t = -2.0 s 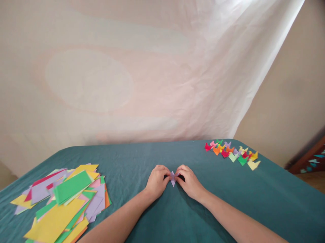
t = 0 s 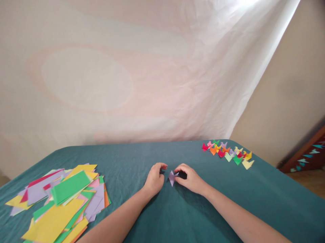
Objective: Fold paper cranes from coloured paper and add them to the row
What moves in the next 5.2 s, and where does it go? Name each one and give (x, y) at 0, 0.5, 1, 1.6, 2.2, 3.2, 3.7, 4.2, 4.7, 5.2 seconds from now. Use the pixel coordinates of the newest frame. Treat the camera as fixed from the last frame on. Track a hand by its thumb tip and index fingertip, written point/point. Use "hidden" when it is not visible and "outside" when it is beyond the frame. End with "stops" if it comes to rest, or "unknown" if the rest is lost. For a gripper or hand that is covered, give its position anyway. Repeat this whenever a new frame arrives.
purple paper crane: (172, 178) (171, 174) (173, 174) (175, 174) (176, 175) (264, 163) (255, 159) (254, 160) stops
left hand: (159, 177)/(167, 168) (168, 175)/(170, 166) (171, 177)/(173, 168) (166, 178)/(173, 166) (165, 177)/(173, 171) (166, 175)/(172, 171) (167, 174)/(172, 171) (167, 174)/(173, 171) (167, 175)/(173, 172) (165, 178)/(172, 173)
right hand: (178, 178)/(174, 174) (177, 174)/(175, 174) (176, 175)/(175, 176) (179, 174)/(177, 175) (179, 174)/(178, 175) (264, 165)/(262, 166) (252, 159)/(251, 158) unknown

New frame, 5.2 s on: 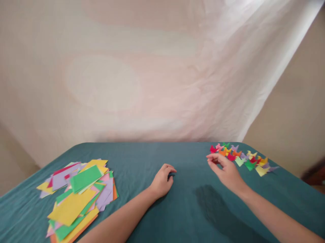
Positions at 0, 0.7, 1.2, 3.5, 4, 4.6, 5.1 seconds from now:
yellow paper square: (96, 164) (96, 164) (96, 164) (96, 164) (103, 167) (98, 143) (171, 173)
left hand: (170, 177)/(177, 173) (169, 180)/(176, 175) (134, 197)/(139, 185) (98, 183)/(87, 173) (99, 167)/(93, 169) (89, 141)/(90, 141) (170, 165)/(167, 163)
right hand: (211, 162)/(209, 158) (173, 194)/(171, 196) (173, 195)/(170, 199) (172, 195)/(169, 199) (172, 195)/(169, 199) (172, 194)/(169, 198) (183, 181)/(177, 173)

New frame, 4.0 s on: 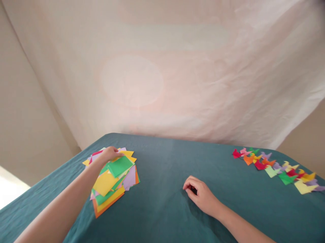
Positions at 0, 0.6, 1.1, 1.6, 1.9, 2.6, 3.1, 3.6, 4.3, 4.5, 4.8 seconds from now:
yellow paper square: (126, 155) (124, 133) (188, 168) (190, 175) (192, 179) (193, 177) (196, 177) (192, 174) stops
left hand: (124, 154)/(119, 154) (119, 131)/(118, 131) (188, 161)/(185, 159) (186, 172)/(185, 164) (185, 176)/(188, 168) (185, 175)/(188, 171) (192, 180)/(199, 175) (208, 209)/(200, 183) (208, 210)/(201, 183) (208, 209)/(202, 185) (207, 210)/(204, 181)
right hand: (189, 189)/(186, 192) (189, 189)/(186, 192) (201, 179)/(195, 170) (201, 182)/(196, 183) (202, 189)/(200, 191) (200, 180)/(205, 184) (197, 174)/(199, 179) (197, 174)/(196, 175) (198, 175)/(195, 172) (198, 176)/(195, 172) (198, 178)/(195, 174)

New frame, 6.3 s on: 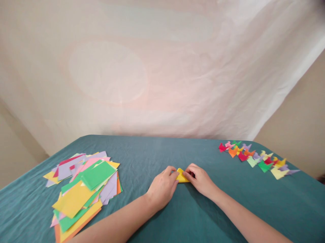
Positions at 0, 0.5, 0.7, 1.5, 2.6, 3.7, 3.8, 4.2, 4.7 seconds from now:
left hand: (177, 181)/(181, 177) (190, 197)/(188, 178) (190, 198)/(187, 178) (190, 198)/(186, 180) (190, 199)/(185, 180) (190, 198)/(185, 179) (190, 198)/(185, 179) (189, 198)/(184, 179) (186, 200)/(179, 181)
right hand: (184, 173)/(186, 177) (184, 171)/(186, 175) (184, 171)/(186, 174) (186, 176)/(183, 175) (193, 174)/(188, 172) (187, 185)/(180, 178) stops

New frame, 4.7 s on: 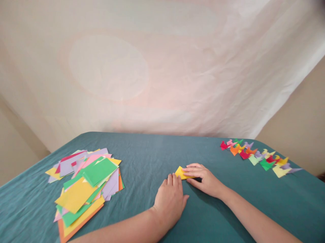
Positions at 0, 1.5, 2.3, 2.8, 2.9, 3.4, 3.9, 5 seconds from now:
left hand: (187, 197)/(181, 178) (183, 187)/(186, 176) (184, 190)/(185, 176) (185, 191)/(185, 177) (184, 191)/(185, 177) (184, 191)/(185, 177) (185, 192)/(185, 178) (185, 194)/(186, 179)
right hand: (188, 180)/(182, 176) (189, 180)/(182, 177) (193, 183)/(185, 178) (194, 183)/(185, 177) (193, 183)/(185, 179) (194, 184)/(184, 181) (198, 184)/(184, 183) (200, 175)/(191, 176)

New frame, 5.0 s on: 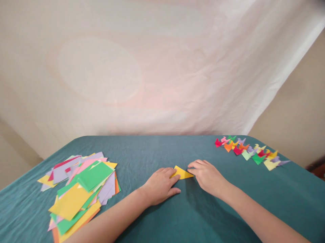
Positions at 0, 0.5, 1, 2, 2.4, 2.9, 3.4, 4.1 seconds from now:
left hand: (182, 193)/(182, 178) (181, 190)/(184, 178) (181, 192)/(182, 181) (171, 182)/(167, 180) (170, 178)/(172, 178) (175, 177)/(174, 178) (170, 163)/(168, 166) (168, 162)/(169, 162)
right hand: (196, 173)/(187, 175) (187, 177)/(182, 179) (186, 179)/(183, 180) (187, 177)/(183, 179) (190, 178)/(183, 180) (184, 176)/(180, 174) (191, 170)/(187, 172) (190, 166)/(192, 175)

